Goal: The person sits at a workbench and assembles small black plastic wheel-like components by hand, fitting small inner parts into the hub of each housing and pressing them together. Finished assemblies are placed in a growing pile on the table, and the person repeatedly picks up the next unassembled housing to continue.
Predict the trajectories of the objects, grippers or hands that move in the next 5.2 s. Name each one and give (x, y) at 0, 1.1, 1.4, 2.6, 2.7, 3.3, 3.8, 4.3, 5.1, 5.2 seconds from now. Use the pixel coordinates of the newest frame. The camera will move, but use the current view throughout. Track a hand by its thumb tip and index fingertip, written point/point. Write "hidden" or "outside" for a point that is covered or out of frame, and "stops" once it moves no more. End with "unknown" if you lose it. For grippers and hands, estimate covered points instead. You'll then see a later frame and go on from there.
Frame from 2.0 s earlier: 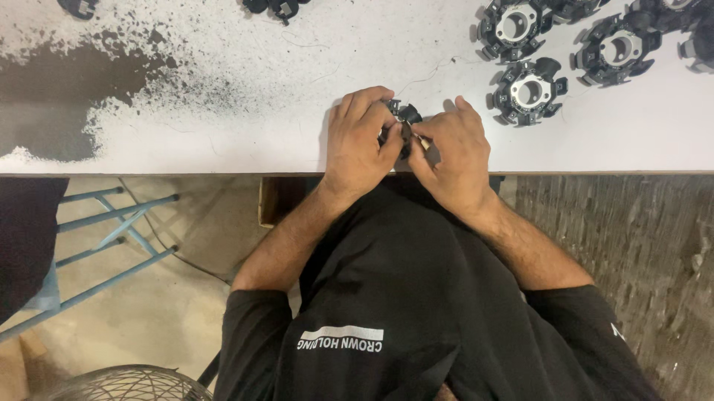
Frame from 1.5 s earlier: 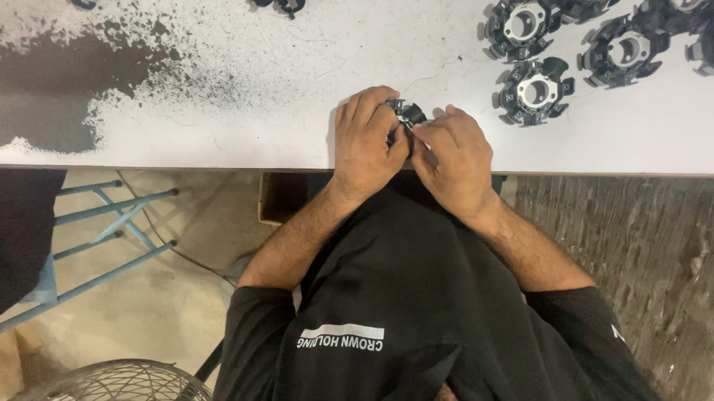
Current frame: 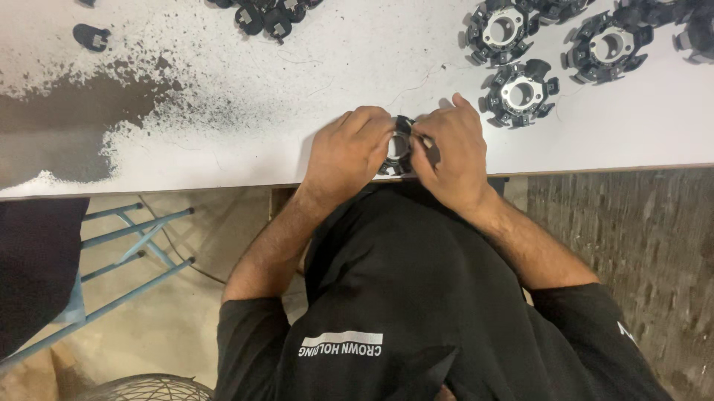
black stator core with metal hub: (395, 146) (398, 147) (398, 147) (574, 91) (565, 95) (568, 116) (521, 8) outside hidden hidden
small blade with taped handle: (424, 138) (420, 149) (450, 103) (466, 100) stops
black stator core with metal hub: (520, 92) (520, 92) (506, 97) (693, 43) (686, 47) outside outside hidden hidden hidden
black stator core with metal hub: (502, 30) (502, 30) (502, 30) (502, 30) (502, 30) (502, 30) (507, 24) outside hidden hidden
black stator core with metal hub: (608, 46) (608, 46) (608, 46) (608, 46) (608, 46) (608, 46) (608, 46) outside hidden hidden
black stator core with metal hub: (561, 7) (561, 7) (561, 7) (561, 7) (561, 7) (561, 7) (561, 7) outside hidden hidden
black stator core with metal hub: (654, 6) (654, 6) (654, 6) (685, 41) (680, 43) outside outside hidden hidden hidden
black stator core with metal hub: (701, 33) (701, 33) (701, 33) (701, 33) (701, 33) outside outside hidden hidden hidden
left hand: (387, 139)/(389, 127) (364, 125)/(355, 117) (417, 175)/(407, 104) (551, 128)/(620, 61) (543, 131)/(611, 65) (550, 150)/(630, 90) (530, 70)/outside (557, 28)/outside (345, 122)/(341, 83) (357, 114)/(356, 85)
right hand: (415, 139)/(416, 129) (417, 146)/(417, 137) (459, 114)/(481, 95) (627, 77)/(678, 52) (624, 82)/(670, 60) outside (664, 31)/outside outside unknown

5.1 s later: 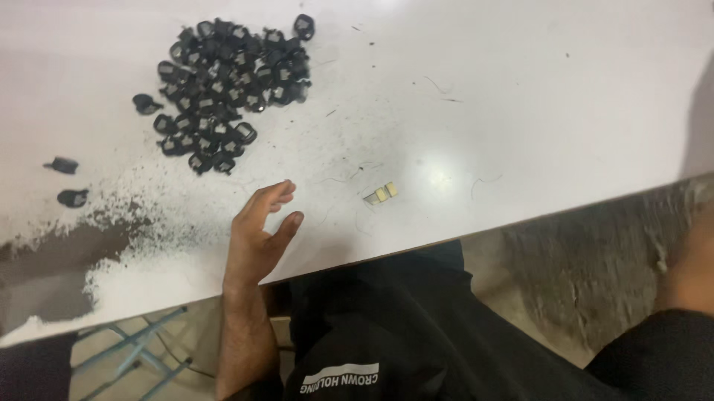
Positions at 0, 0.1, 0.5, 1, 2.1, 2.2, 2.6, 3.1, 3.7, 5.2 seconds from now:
small blade with taped handle: (383, 194) (383, 194) (408, 179) (435, 120) (403, 190) (400, 194) (394, 195) (384, 207) (360, 206) (361, 244)
small black bobbin: hidden hidden hidden hidden (325, 215) (325, 215) (325, 215) (313, 244) (335, 242) (333, 238)
small black bobbin: hidden hidden hidden hidden (324, 204) (311, 181) stops
small black bobbin: hidden hidden hidden hidden hidden (278, 213) (227, 179) stops
small black bobbin: hidden hidden hidden hidden (287, 227) (292, 226) (238, 173) stops
small black bobbin: hidden hidden hidden hidden (305, 193) (288, 161) stops
left hand: (300, 215)/(289, 185) (308, 208)/(302, 185) (382, 192)/(375, 150) (188, 193)/(167, 178) (348, 221)/(328, 197) (355, 234)/(339, 217) (335, 211)/(316, 187) (339, 224)/(323, 212) (371, 230)/(349, 205) (362, 238)/(350, 227)

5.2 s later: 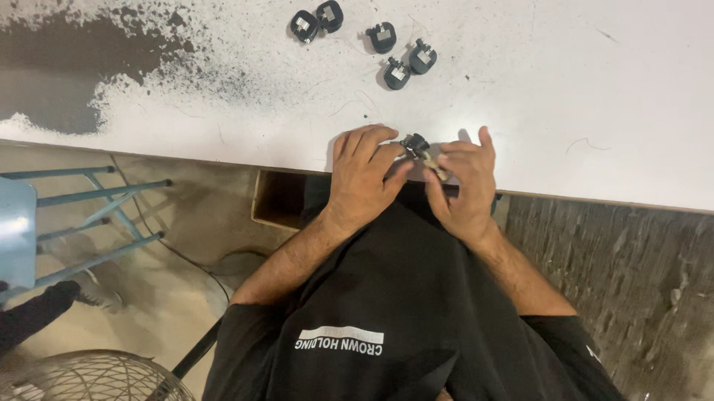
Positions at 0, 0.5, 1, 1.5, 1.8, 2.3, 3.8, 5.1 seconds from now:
small blade with taped handle: (433, 166) (427, 172) (423, 172) (422, 172) (425, 172) (429, 122) (428, 132) (504, 117)
small black bobbin: (415, 145) (414, 143) (413, 143) (412, 144) (412, 145) (414, 143) (412, 151) (486, 99)
left hand: (407, 167)/(401, 150) (402, 161)/(402, 152) (400, 159)/(400, 151) (402, 159)/(403, 153) (400, 160)/(403, 151) (399, 149)/(398, 136) (389, 158)/(387, 149) (406, 112)/(383, 88)
right hand: (430, 168)/(440, 160) (418, 169)/(424, 162) (418, 169)/(422, 166) (421, 171)/(425, 174) (423, 169)/(424, 166) (412, 166)/(422, 133) (408, 169)/(417, 144) (496, 127)/(501, 118)

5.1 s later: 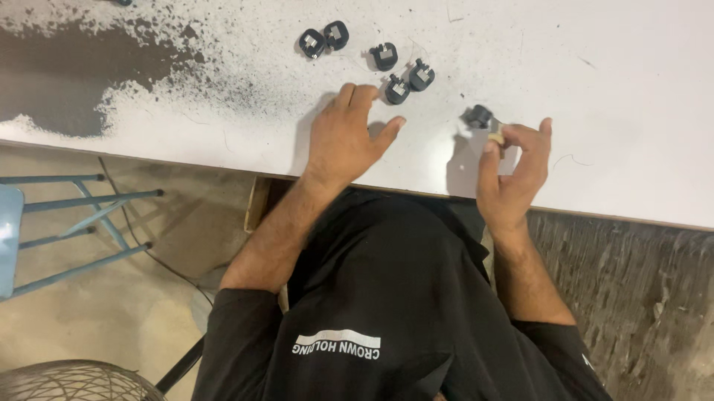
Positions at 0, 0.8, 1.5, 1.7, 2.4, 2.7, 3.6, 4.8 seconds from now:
small blade with taped handle: (495, 134) (432, 143) (434, 145) (444, 138) (425, 190) (422, 188) (424, 189) (428, 146)
small black bobbin: (479, 116) (530, 85) stops
small black bobbin: (396, 90) (414, 157) (419, 158) (416, 157) (417, 157) (415, 157) stops
left hand: (403, 126)/(382, 103) (389, 147)/(386, 144) (399, 170)/(404, 159) (397, 172)/(398, 162) (401, 168)/(400, 163) (407, 169)/(404, 168) (402, 171)/(407, 158) (400, 164)/(398, 156)
right hand: (487, 143)/(493, 134) (409, 173)/(421, 151) (411, 173)/(426, 154) (415, 176)/(429, 152) (416, 185)/(421, 176) (415, 185)/(420, 179) (421, 183)/(419, 180) (410, 180)/(421, 160)

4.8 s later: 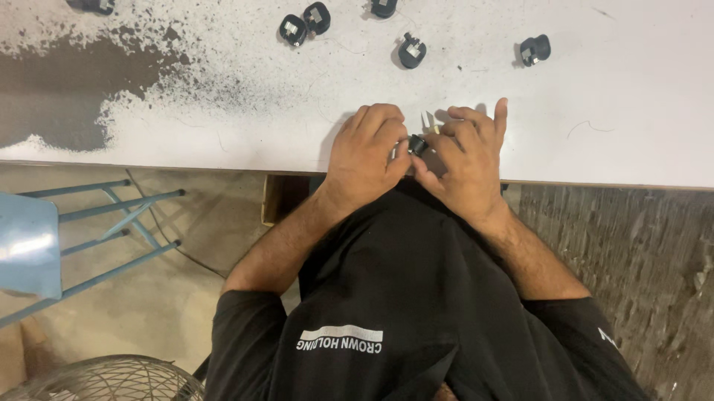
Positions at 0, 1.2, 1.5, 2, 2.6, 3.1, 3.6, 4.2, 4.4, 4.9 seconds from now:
small blade with taped handle: (432, 125) (451, 157) (489, 113) (434, 117) (441, 121) (436, 167) (434, 168) (434, 169) (436, 170) (459, 126)
small black bobbin: (416, 145) (436, 132) (516, 77) (536, 73) stops
small black bobbin: (412, 52) (412, 52) (412, 52) (414, 139) (422, 141) (422, 140) (423, 140) (423, 140) (425, 140) (419, 135)
left hand: (402, 147)/(399, 139) (418, 144)/(409, 136) (427, 70)/(397, 48) (422, 150)/(406, 119) (404, 151)/(402, 145) (410, 153)/(407, 146) (416, 155)/(413, 151) (409, 151)/(408, 144) (409, 152)/(410, 144) (398, 149)/(395, 130)
right hand: (416, 162)/(426, 141) (448, 151)/(452, 142) (488, 130)/(488, 122) (420, 161)/(425, 128) (414, 155)/(432, 131) (430, 165)/(435, 156) (427, 164)/(432, 157) (430, 168)/(432, 167) (431, 165)/(433, 163) (451, 148)/(447, 140)

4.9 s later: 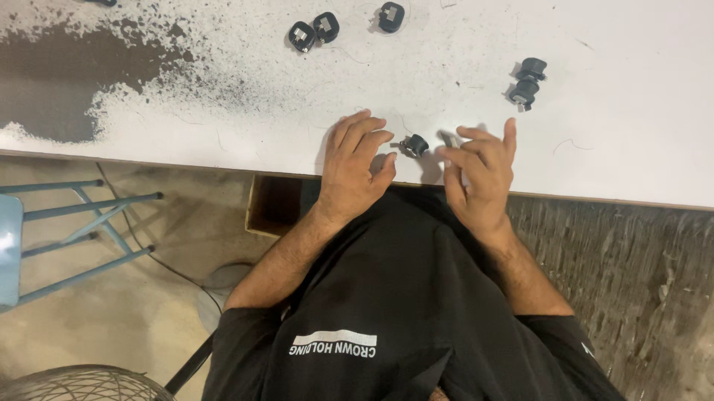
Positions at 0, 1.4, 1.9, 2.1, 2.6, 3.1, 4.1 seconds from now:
small blade with taped handle: (452, 139) (424, 177) (433, 181) (521, 119) (467, 129) (434, 136) (424, 180)
small black bobbin: (414, 146) (415, 154) (423, 152) (505, 94) (530, 60) stops
small black bobbin: (301, 36) (301, 36) (301, 36) (301, 36) (361, 93) (420, 155) (416, 150)
left hand: (393, 158)/(390, 140) (403, 160)/(394, 158) (409, 160)/(402, 156) (362, 102)/(349, 88) (362, 102)/(364, 79) (407, 165)/(415, 154) (407, 163)/(404, 161)
right hand: (444, 160)/(441, 152) (418, 174)/(426, 166) (428, 169)/(432, 163) (503, 128)/(513, 120) (465, 151)/(456, 141) (417, 171)/(425, 145) (417, 176)/(423, 169)

